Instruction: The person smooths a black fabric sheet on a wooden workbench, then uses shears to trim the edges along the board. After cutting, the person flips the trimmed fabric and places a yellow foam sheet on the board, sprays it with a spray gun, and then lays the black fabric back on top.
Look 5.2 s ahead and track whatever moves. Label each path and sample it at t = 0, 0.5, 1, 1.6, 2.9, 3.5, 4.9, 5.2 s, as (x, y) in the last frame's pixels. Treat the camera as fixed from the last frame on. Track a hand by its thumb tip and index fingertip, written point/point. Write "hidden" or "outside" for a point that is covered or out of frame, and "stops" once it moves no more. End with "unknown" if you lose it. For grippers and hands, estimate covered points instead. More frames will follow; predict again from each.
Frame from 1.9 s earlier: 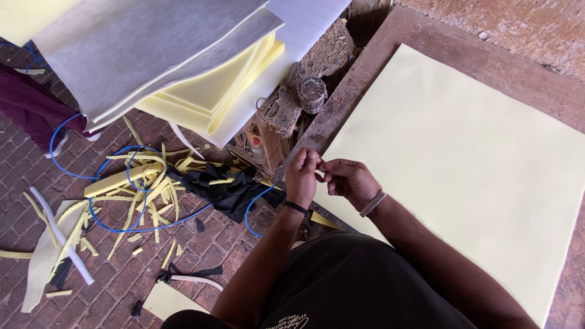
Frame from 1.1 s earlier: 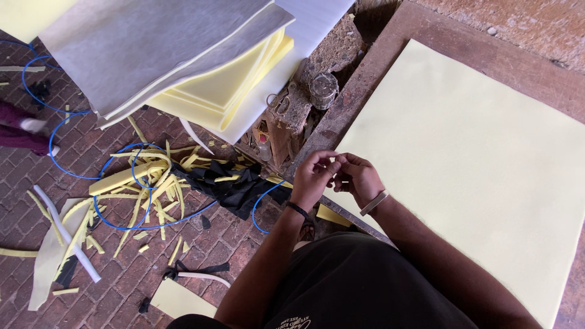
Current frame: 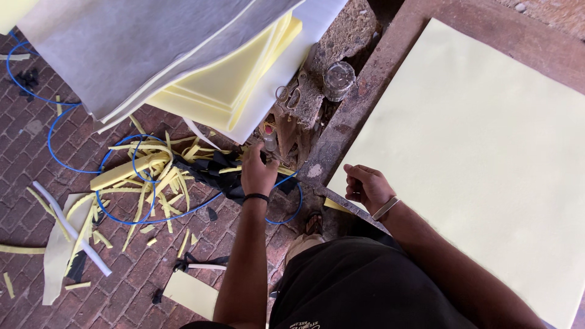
metal spray gun: (338, 80) (338, 80) (338, 76) (375, 36) (524, 2) outside outside outside
blue air hose: (300, 194) (300, 194) (300, 194) (316, 163) (388, 148) (443, 174) (510, 257) (467, 272)
left hand: (277, 161)/(261, 143) (325, 124)/(309, 105) (349, 92)/(329, 59) (394, 56)/outside (341, 154)/(336, 166) (386, 166)/(379, 179) (480, 217)/(472, 209) (461, 213)/(456, 205)
right hand: (346, 167)/(353, 178) (379, 169)/(383, 180) (394, 171)/(394, 183) (335, 135)/(371, 104) (488, 27)/(487, 32) outside outside outside

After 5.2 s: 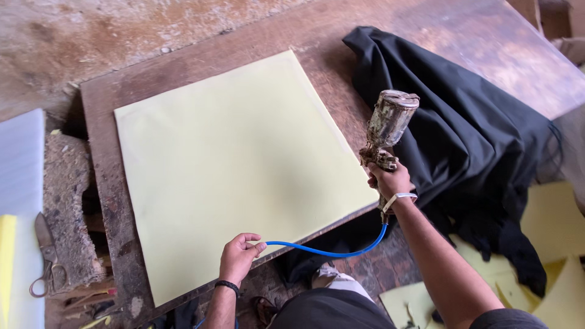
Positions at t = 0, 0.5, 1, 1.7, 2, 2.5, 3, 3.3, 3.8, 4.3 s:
metal spray gun: (384, 142) (391, 200) (267, 270) (177, 218) (217, 203) (233, 218) (257, 174) (306, 211) (302, 186) (324, 169)
blue air hose: (333, 255) (321, 314) outside outside outside outside (272, 316) outside outside (318, 309)
left hand: (265, 246)/(260, 241) (250, 281)/(247, 274) outside outside outside outside outside (239, 317)/(231, 307) (228, 315)/(222, 310) (243, 304)/(237, 298)
right hand: (370, 165)/(373, 165) (374, 222)/(376, 222) (267, 303)/(272, 304) (175, 260)/(183, 231) (213, 241)/(220, 216) (242, 254)/(241, 231) (253, 210)/(258, 185) (308, 245)/(309, 223) (298, 221)/(298, 198) (317, 203)/(320, 181)

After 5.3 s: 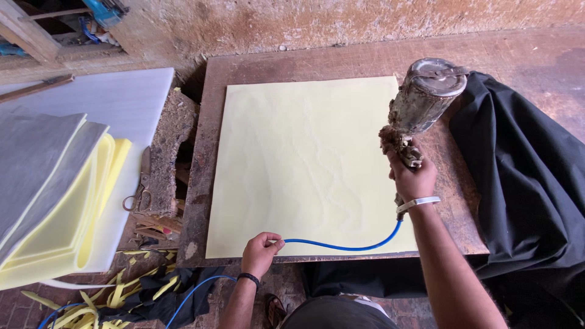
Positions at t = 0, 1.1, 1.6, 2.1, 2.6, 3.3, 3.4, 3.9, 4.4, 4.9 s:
metal spray gun: (413, 126) (444, 133) (476, 155) (476, 215) (457, 144) (322, 143) (303, 162) (295, 242) (360, 254) (373, 205)
blue air hose: (347, 249) (368, 256) (374, 262) (375, 307) (355, 260) (293, 282) (292, 301) outside outside outside
left hand: (284, 242)/(280, 240) (301, 232)/(296, 228) (309, 227)/(304, 222) (328, 236)/(326, 225) (289, 241)/(284, 238) (228, 281)/(223, 278) (223, 289)/(218, 284) (221, 310)/(220, 292) (236, 300)/(236, 283) (236, 281)/(234, 271)
right hand: (390, 153)/(406, 135) (418, 161)/(423, 153) (445, 178)/(459, 161) (448, 239)/(463, 222) (423, 169)/(436, 153) (310, 179)/(316, 156) (295, 201)/(300, 177) (286, 279)/(292, 258) (336, 284)/(349, 260) (345, 236)/(358, 212)

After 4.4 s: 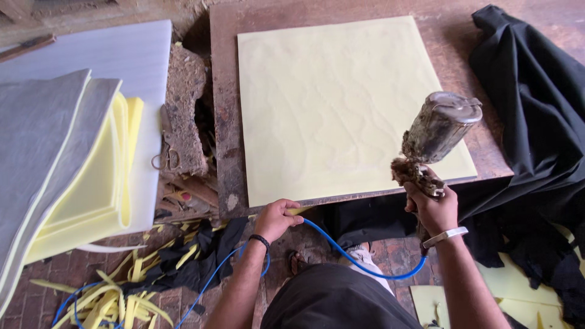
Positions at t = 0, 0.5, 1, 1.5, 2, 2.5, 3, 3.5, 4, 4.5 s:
metal spray gun: (430, 155) (443, 106) (482, 149) (506, 144) (532, 117) (521, 165) (496, 111) (302, 126) (196, 135) (199, 144)
blue air hose: (358, 265) (368, 238) (397, 253) (405, 252) (416, 227) (390, 247) (379, 237) (301, 239) (173, 284) (214, 231)
left hand: (304, 220)/(300, 208) (301, 205)/(296, 198) (343, 206)/(338, 196) (354, 203)/(349, 194) (354, 193)/(348, 187) (364, 206)/(361, 194) (330, 214)/(326, 207) (310, 183)/(301, 170) (204, 180)/(206, 175) (207, 176)/(209, 181)
right hand: (408, 184)/(416, 165) (420, 136)/(427, 117) (458, 176)/(474, 161) (478, 169)/(478, 163) (501, 139)/(512, 124) (493, 186)/(499, 172) (464, 134)/(471, 123) (292, 167)/(304, 134) (250, 187)/(247, 178) (260, 196)/(260, 188)

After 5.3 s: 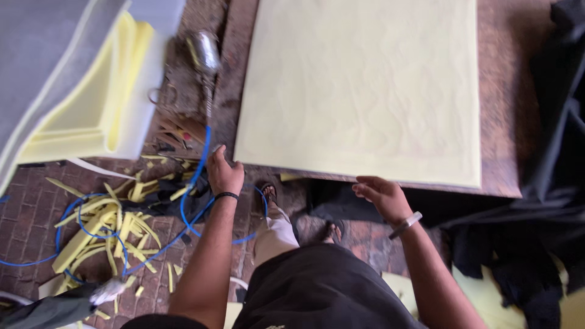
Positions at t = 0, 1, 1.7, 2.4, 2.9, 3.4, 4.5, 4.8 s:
black fabric sheet: (558, 128) (558, 128) (559, 120) (569, 124) (563, 123) (553, 138) (528, 141) (518, 148)
left hand: (236, 162)/(222, 147) (346, 205)/(347, 196) (449, 183)/(444, 176) (458, 192)/(451, 186) (455, 186)/(455, 172) (351, 191)/(349, 183) (448, 231)/(448, 220) (401, 248)/(394, 236)
right hand: (360, 189)/(359, 181) (503, 201)/(504, 196) (487, 165)/(493, 165) (482, 163)/(478, 162) (507, 160)/(508, 154) (557, 137)/(564, 127) (476, 196)/(483, 189) (485, 208)/(488, 201)

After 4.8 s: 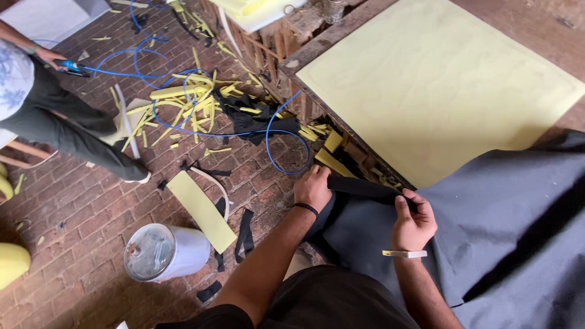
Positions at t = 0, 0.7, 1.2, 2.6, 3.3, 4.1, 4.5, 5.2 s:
black fabric sheet: (494, 228) (497, 208) (506, 258) (419, 97) (509, 29) (499, 25) outside outside
left hand: (323, 184)/(326, 174) (339, 136)/(336, 130) (371, 112)/(380, 98) outside outside outside outside (327, 37)/(329, 29)
right hand: (401, 197)/(406, 192) (551, 219)/(572, 213) outside unknown

